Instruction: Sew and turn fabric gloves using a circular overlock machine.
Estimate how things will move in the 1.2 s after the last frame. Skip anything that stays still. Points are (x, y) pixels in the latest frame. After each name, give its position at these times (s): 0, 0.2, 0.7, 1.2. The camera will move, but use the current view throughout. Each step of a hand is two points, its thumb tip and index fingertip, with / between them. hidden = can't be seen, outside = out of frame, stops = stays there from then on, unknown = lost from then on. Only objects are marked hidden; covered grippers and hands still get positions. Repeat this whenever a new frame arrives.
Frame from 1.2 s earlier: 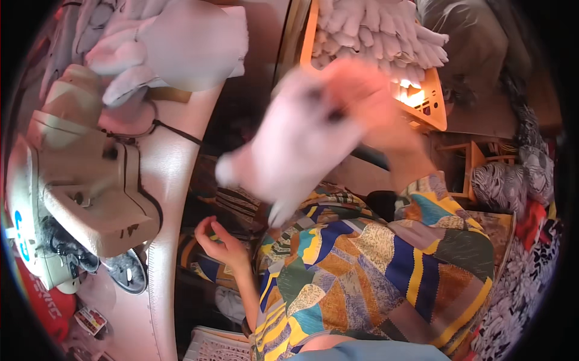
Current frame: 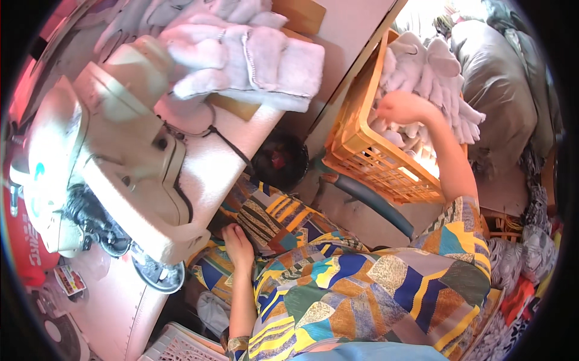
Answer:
white fleece glove with dark seams: (246, 61) (246, 61) (242, 63) (269, 219)
left hand: (238, 228)/(236, 226) (237, 226)/(236, 225) (241, 224)/(239, 223) (279, 246)/(230, 218)
right hand: (378, 117)/(377, 116) (339, 58)/(340, 45) (251, 40)/(262, 25) (292, 233)/(293, 231)

